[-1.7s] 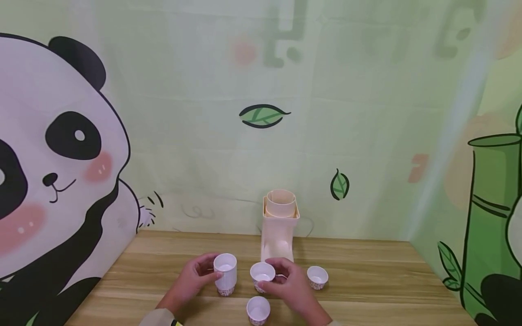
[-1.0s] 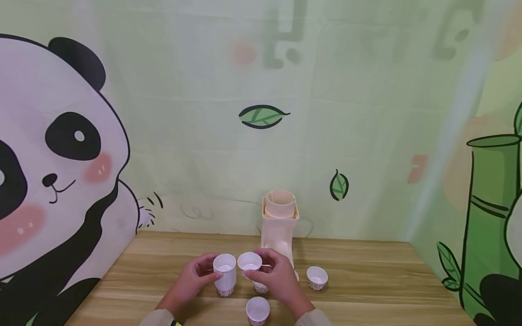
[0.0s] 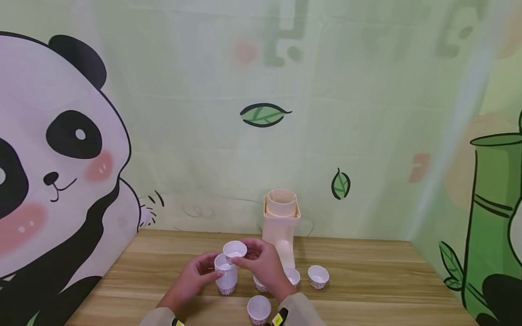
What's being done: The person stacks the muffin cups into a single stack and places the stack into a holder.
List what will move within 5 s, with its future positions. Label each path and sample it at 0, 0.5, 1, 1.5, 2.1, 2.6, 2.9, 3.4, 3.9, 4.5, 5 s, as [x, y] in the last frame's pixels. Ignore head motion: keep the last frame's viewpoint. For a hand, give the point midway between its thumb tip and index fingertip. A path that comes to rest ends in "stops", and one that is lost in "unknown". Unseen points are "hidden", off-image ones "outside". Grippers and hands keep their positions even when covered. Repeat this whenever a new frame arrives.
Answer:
white patterned muffin cup: [235, 253] [228, 253] [226, 257] [225, 260] stops
right hand: [234, 243] [228, 244] [226, 247] [226, 250] [227, 250] [226, 252] [226, 252] [228, 252] [239, 259] [248, 274] [254, 289]

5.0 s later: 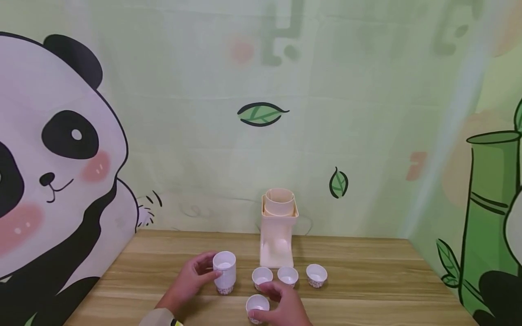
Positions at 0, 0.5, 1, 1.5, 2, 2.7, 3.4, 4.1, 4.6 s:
white patterned muffin cup: [258, 309] [257, 309] [257, 309] [258, 307] [259, 296] [251, 275] [242, 257] [232, 252] [227, 252]
right hand: [253, 288] [253, 294] [252, 296] [252, 294] [253, 284] [246, 263] [237, 247] [229, 242] [225, 242]

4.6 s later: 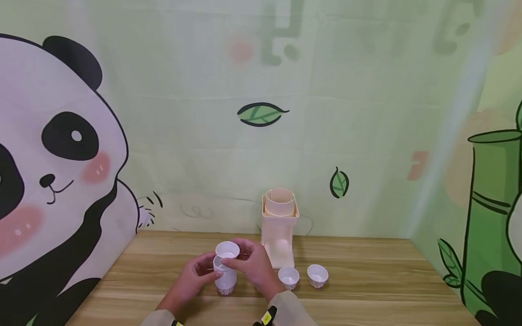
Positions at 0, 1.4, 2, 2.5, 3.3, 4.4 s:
right hand: [225, 243] [224, 250] [224, 250] [224, 250] [230, 252] [277, 254]

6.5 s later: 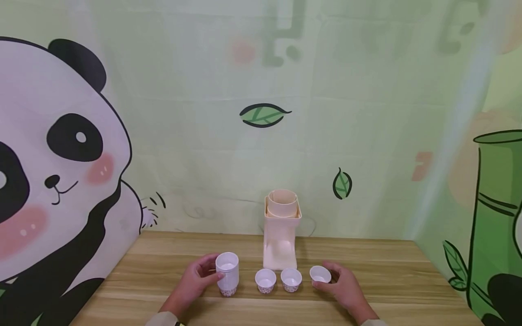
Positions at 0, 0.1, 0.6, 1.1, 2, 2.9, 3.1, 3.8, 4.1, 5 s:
white patterned muffin cup: [321, 276] [321, 276] [316, 273] [309, 270] [289, 264] [262, 257] [257, 256] [237, 252] [232, 253] [227, 257]
right hand: [310, 265] [310, 265] [305, 263] [300, 258] [281, 253] [258, 247] [253, 246] [236, 243] [231, 243] [226, 247]

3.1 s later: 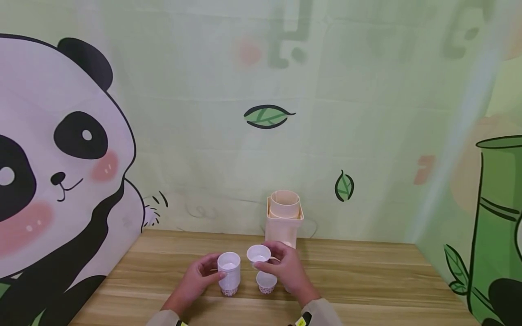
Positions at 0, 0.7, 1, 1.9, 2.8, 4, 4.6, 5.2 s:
white patterned muffin cup: [259, 256] [239, 252] [234, 252] [229, 257] [229, 261] stops
right hand: [255, 247] [238, 243] [233, 243] [228, 247] [228, 251] [238, 252] [262, 250] [283, 259]

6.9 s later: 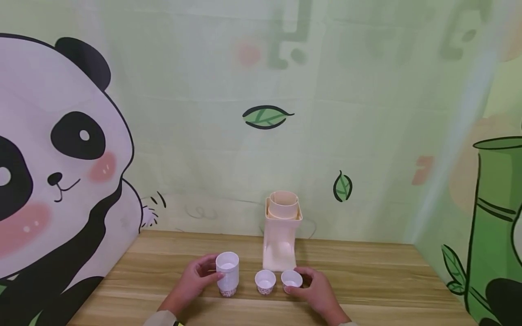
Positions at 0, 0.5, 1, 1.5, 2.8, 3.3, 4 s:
white patterned muffin cup: [292, 282] [293, 278] [287, 274] [278, 270] [250, 254] [238, 252] [231, 255]
right hand: [284, 271] [284, 266] [280, 263] [271, 258] [247, 244] [235, 243] [228, 245]

